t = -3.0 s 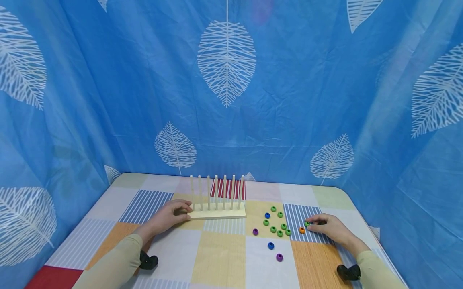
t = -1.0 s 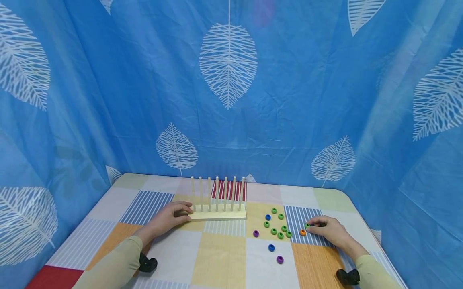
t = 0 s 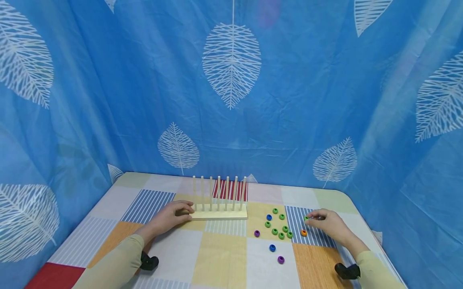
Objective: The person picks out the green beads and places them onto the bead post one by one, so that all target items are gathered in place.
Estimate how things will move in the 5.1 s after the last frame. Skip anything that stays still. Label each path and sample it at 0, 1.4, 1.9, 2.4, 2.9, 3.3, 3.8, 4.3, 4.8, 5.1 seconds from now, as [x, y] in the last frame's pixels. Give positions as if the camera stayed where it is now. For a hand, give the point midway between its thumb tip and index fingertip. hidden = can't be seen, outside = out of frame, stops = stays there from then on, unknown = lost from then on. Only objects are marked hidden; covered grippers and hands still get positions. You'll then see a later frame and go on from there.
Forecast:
green bead: [307, 219] [255, 175] [231, 171] [215, 171] [204, 171] [197, 173] [195, 174] [194, 176] [196, 209] [196, 209]
right hand: [308, 221] [257, 177] [233, 173] [215, 173] [205, 173] [198, 175] [195, 176] [195, 178] [196, 177] [200, 174]

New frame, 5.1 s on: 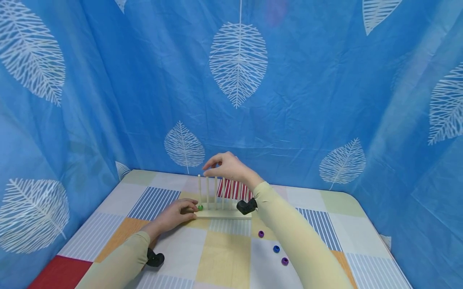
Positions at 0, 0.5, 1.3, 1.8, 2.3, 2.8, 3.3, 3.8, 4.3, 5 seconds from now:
right hand: [205, 172] [227, 168] [270, 177] [281, 197] [288, 208] [291, 215] [291, 217] stops

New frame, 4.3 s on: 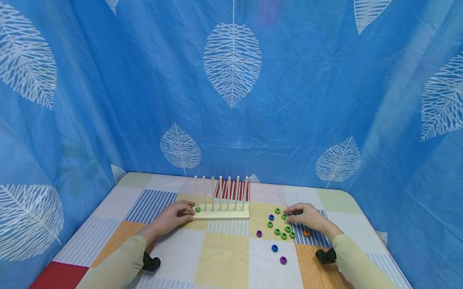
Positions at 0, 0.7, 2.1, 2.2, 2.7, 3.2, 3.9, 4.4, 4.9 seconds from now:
green bead: [284, 217] [284, 217] [284, 217] [284, 217] [284, 217] [284, 217] [285, 214] [281, 197] [270, 182]
right hand: [287, 218] [287, 218] [286, 218] [286, 218] [286, 218] [286, 218] [287, 215] [284, 199] [272, 184]

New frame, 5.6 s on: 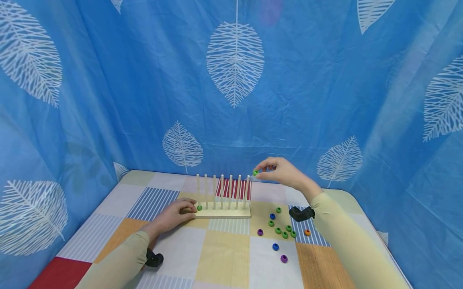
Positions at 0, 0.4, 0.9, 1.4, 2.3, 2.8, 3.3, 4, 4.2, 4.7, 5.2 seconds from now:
green bead: [256, 173] [247, 169] [234, 168] [224, 169] [208, 169] [200, 171] [198, 172] [197, 174] [197, 174] [199, 205] [199, 205]
right hand: [258, 174] [248, 171] [235, 170] [225, 169] [208, 171] [201, 172] [199, 174] [198, 176] [198, 176] [204, 173] [222, 170]

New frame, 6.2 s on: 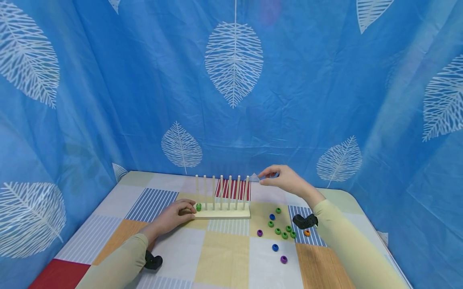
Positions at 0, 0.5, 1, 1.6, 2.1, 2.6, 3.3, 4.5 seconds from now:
right hand: [261, 181] [270, 198] [278, 209] [281, 211] stops

